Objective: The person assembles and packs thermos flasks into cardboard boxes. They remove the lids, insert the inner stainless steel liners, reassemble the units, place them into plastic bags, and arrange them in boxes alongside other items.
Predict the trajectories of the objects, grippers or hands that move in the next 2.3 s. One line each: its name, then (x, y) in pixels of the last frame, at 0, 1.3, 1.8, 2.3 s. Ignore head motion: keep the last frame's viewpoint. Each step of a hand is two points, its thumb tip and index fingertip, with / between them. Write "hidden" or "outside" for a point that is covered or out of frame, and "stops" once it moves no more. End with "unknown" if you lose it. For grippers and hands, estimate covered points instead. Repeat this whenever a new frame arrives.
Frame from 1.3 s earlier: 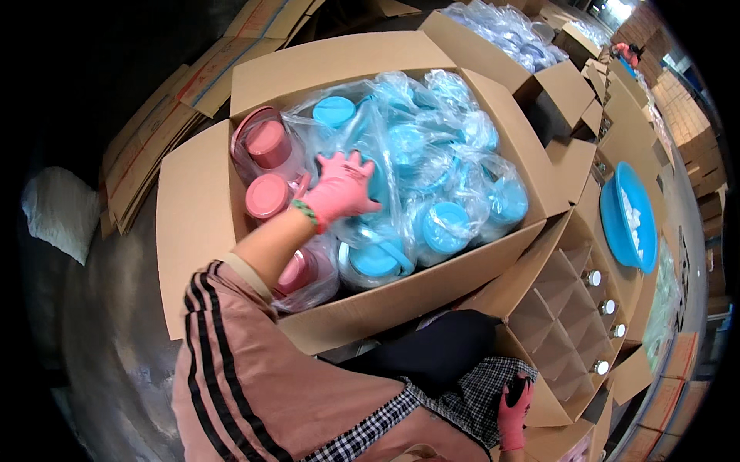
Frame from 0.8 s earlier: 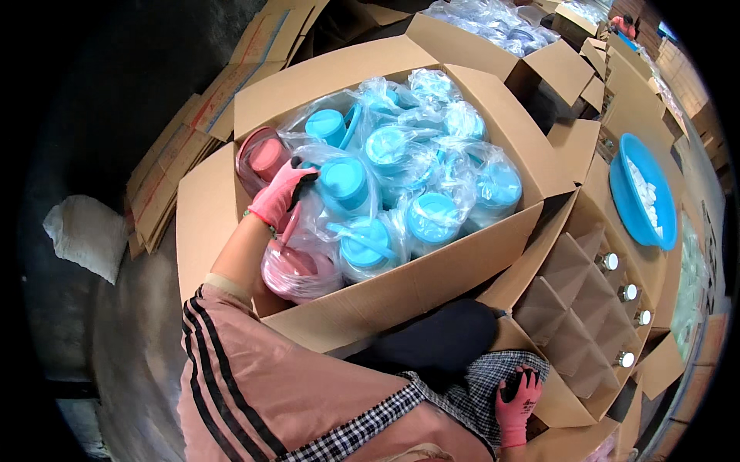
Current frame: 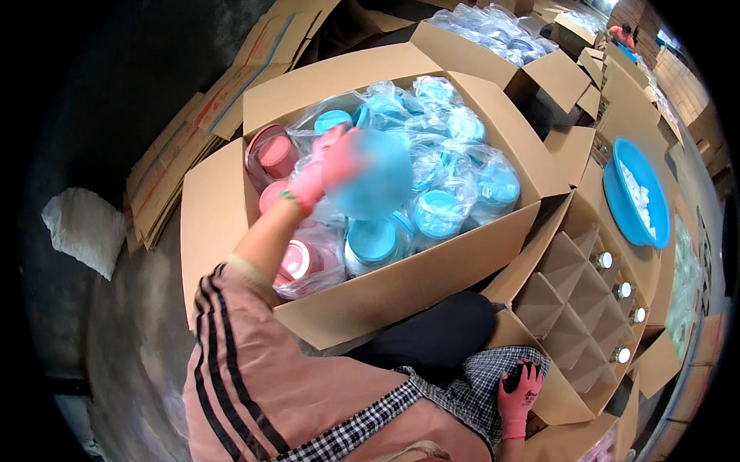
blue thermos in clear plastic bag: (363, 176) (348, 181) (325, 190) (325, 190)
blue thermos in clear plastic bag: (333, 126) (333, 126) (302, 136) (340, 132)
left hand: (361, 159)/(358, 133) (342, 144)/(344, 143) (307, 137)/(307, 140) (350, 130)/(347, 136)
right hand: (505, 376)/(520, 366) (504, 378)/(520, 370) (496, 363)/(512, 352) (505, 380)/(521, 371)

